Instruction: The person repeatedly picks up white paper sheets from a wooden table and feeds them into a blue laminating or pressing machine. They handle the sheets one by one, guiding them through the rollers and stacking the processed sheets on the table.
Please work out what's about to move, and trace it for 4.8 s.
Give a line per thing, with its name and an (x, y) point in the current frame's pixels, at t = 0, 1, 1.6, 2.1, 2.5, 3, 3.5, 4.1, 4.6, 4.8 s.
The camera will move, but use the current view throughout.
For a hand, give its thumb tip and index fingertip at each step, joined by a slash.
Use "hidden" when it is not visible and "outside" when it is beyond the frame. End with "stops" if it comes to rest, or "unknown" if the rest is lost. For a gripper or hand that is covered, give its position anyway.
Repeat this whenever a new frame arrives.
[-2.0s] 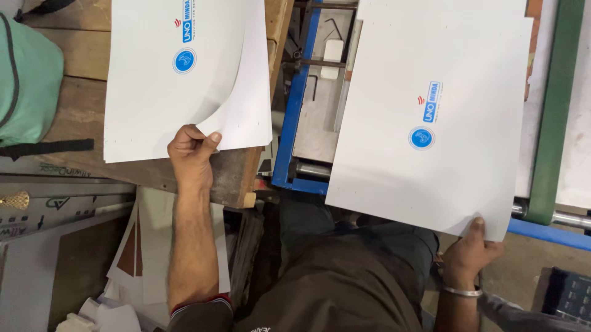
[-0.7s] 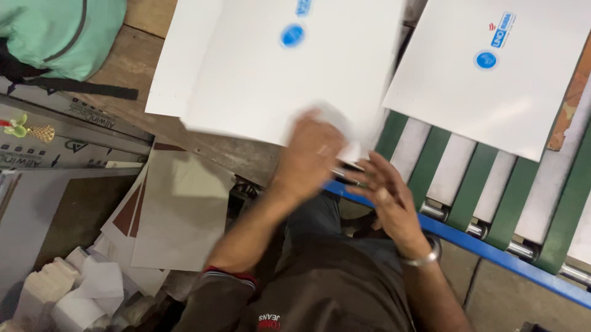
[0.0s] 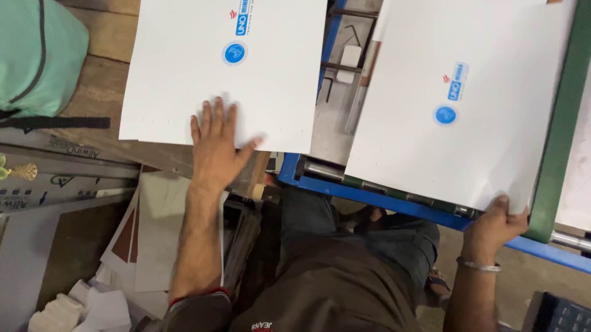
white sheet with blue logo: (454, 97) (497, 58) (497, 58) hidden hidden hidden hidden hidden hidden hidden
white sheet with blue logo: (231, 51) (240, 48) (374, 85) (440, 116) (444, 113) (453, 61) (453, 61) hidden hidden hidden
white sheet with blue logo: hidden (132, 122) (132, 122) (214, 52) (212, 52) (213, 53) (290, 84) (444, 109) (442, 118) (438, 102)
white sheet with blue logo: hidden hidden hidden hidden hidden hidden (162, 66) (215, 51) (211, 49) (208, 50)
left hand: (262, 137)/(231, 104) (261, 149)/(264, 133) (309, 163)/(299, 137) (271, 139)/(269, 140) (267, 135)/(261, 136) (253, 129)/(249, 121) (360, 211)/(359, 178) (269, 130)/(267, 129) (262, 131)/(256, 135) (263, 131)/(251, 138)
right hand: (502, 197)/(502, 193) (439, 181)/(433, 174) (445, 173)/(455, 166) (486, 214)/(484, 223) (474, 216)/(478, 211) (451, 190)/(445, 183) (379, 172)/(376, 164) (490, 214)/(488, 222) (472, 223)/(470, 220) (474, 198)/(473, 200)

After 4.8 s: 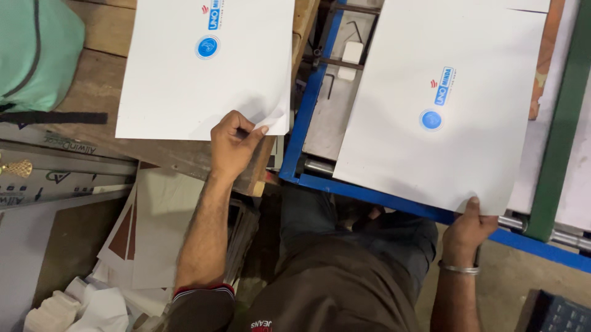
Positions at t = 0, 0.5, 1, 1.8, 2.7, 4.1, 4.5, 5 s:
white sheet with blue logo: (438, 100) (459, 47) (459, 47) hidden hidden hidden hidden hidden
white sheet with blue logo: (209, 46) (212, 47) (307, 58) (441, 117) (450, 49) hidden hidden hidden
white sheet with blue logo: hidden hidden (173, 52) (217, 39) (211, 58) (446, 107) (460, 60) (460, 60)
white sheet with blue logo: hidden hidden hidden hidden hidden (218, 47) (216, 46) (307, 62)
left hand: (263, 128)/(251, 135) (257, 133)/(257, 125) (351, 190)/(352, 167) (266, 138)/(260, 124) (248, 116)/(251, 120) (266, 131)/(259, 134) (247, 124)/(236, 128) (371, 202)/(377, 181)
right hand: (473, 198)/(472, 200) (471, 167)/(465, 163) (368, 161)/(365, 153) (475, 216)/(473, 214) (403, 176)/(396, 166) (472, 210)/(473, 220) (450, 182)/(444, 175) (383, 156)/(381, 156)

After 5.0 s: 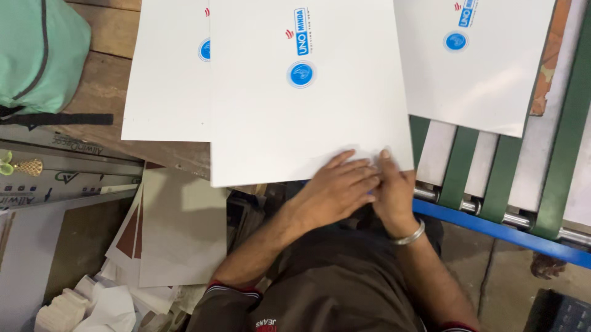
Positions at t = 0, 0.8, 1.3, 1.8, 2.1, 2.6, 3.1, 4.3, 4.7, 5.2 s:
white sheet with blue logo: (303, 60) (454, 109) (450, 89) (385, 56) (385, 56) (385, 56) hidden hidden hidden hidden
white sheet with blue logo: (171, 55) (216, 46) (214, 43) (198, 63) (204, 60) (334, 53) (461, 100) (464, 45) (464, 45) hidden
white sheet with blue logo: hidden hidden hidden hidden hidden (185, 76) (215, 55) (296, 64) (410, 79) (443, 123)
white sheet with blue logo: hidden hidden hidden hidden hidden hidden hidden (169, 53) (169, 53) (212, 51)
left hand: (373, 201)/(379, 179) (258, 124)/(253, 126) (264, 131)/(256, 132) (265, 133)/(247, 127) (234, 106)/(225, 110) (318, 168)/(319, 161) (270, 139)/(266, 135) (350, 198)/(354, 181) (273, 136)/(267, 119) (272, 144)/(270, 135)
right hand: (385, 154)/(383, 154) (497, 226)/(502, 217) (498, 194)/(497, 191) (463, 196)/(460, 189) (430, 179)/(428, 169) (430, 144)/(431, 134) (511, 211)/(518, 207) (364, 177)/(360, 160) (479, 178)/(491, 181) (482, 229)/(481, 225)

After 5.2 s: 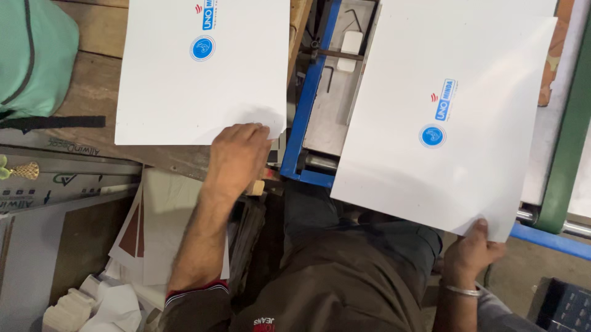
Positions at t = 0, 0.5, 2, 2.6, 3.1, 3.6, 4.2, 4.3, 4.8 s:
white sheet with blue logo: (440, 115) (443, 73) hidden hidden hidden hidden hidden hidden hidden
white sheet with blue logo: (203, 48) (200, 48) (442, 109) (442, 78) (458, 22) (458, 22) (458, 22) (458, 22) hidden
white sheet with blue logo: hidden hidden (202, 50) (199, 42) (215, 40) (364, 70) (443, 114) (441, 106) (446, 68)
white sheet with blue logo: hidden hidden hidden hidden (123, 104) (123, 104) (198, 32) (200, 33) (203, 34)
left hand: (268, 141)/(266, 133) (259, 130)/(246, 136) (255, 131)/(250, 135) (249, 136)/(241, 129) (253, 118)/(255, 110) (289, 160)/(280, 133) (260, 145)/(251, 130) (260, 144)/(251, 127) (252, 148)/(247, 130)
right hand: (480, 220)/(479, 216) (475, 178)/(470, 172) (497, 219)/(498, 211) (483, 181)/(482, 173) (389, 174)/(383, 157) (446, 163)/(451, 151) (479, 217)/(485, 205) (477, 208)/(479, 199) (484, 163)/(481, 159)

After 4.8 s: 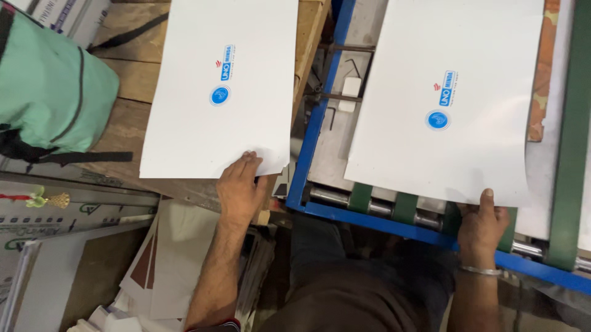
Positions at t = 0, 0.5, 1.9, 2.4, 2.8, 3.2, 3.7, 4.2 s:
white sheet with blue logo: (443, 101) (452, 61) hidden hidden hidden hidden hidden hidden
white sheet with blue logo: (223, 77) (247, 81) (433, 115) (441, 73) (441, 73) hidden hidden hidden
white sheet with blue logo: hidden (160, 107) (219, 87) (223, 85) (315, 90) (435, 113) (440, 139) (446, 100)
white sheet with blue logo: hidden hidden hidden hidden (190, 90) (190, 90) (223, 84) (224, 82)
left hand: (262, 174)/(258, 158) (280, 167)/(283, 160) (273, 171)/(273, 162) (251, 148)/(250, 141) (358, 219)/(355, 189) (275, 162)/(273, 145) (277, 171)/(274, 155) (265, 162)/(267, 152)
right hand: (488, 191)/(485, 187) (381, 200)/(373, 184) (490, 211)/(495, 201) (428, 199)/(422, 190) (393, 200)/(397, 187) (505, 212)/(508, 208) (494, 247)/(499, 236) (505, 188)/(510, 190)

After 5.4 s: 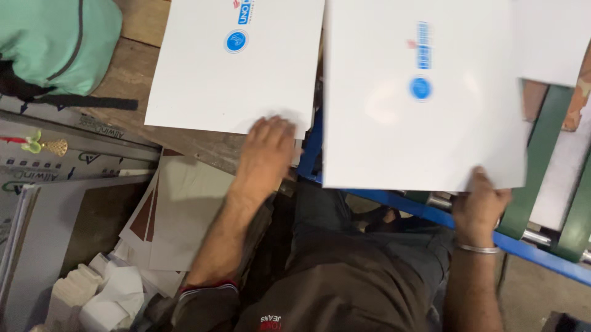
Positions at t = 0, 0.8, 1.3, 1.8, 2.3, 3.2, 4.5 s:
white sheet with blue logo: (422, 66) (480, 94) (483, 44) (483, 44) hidden hidden hidden
white sheet with blue logo: (237, 41) (242, 41) (234, 48) (357, 52) (501, 103) (482, 66) (514, 6)
white sheet with blue logo: hidden hidden hidden (204, 56) (204, 56) (239, 36) (488, 112)
left hand: (288, 148)/(292, 124) (287, 144)/(281, 124) (277, 122)/(275, 118) (382, 220)/(385, 200) (339, 236)/(338, 222) (276, 131)/(273, 134) (278, 121)/(269, 126)
right hand: (479, 167)/(488, 165) (509, 190)/(526, 191) (471, 187)/(465, 179) (419, 164)/(417, 165) (530, 219)/(547, 203) (514, 169)/(511, 163) (521, 229)/(523, 225)

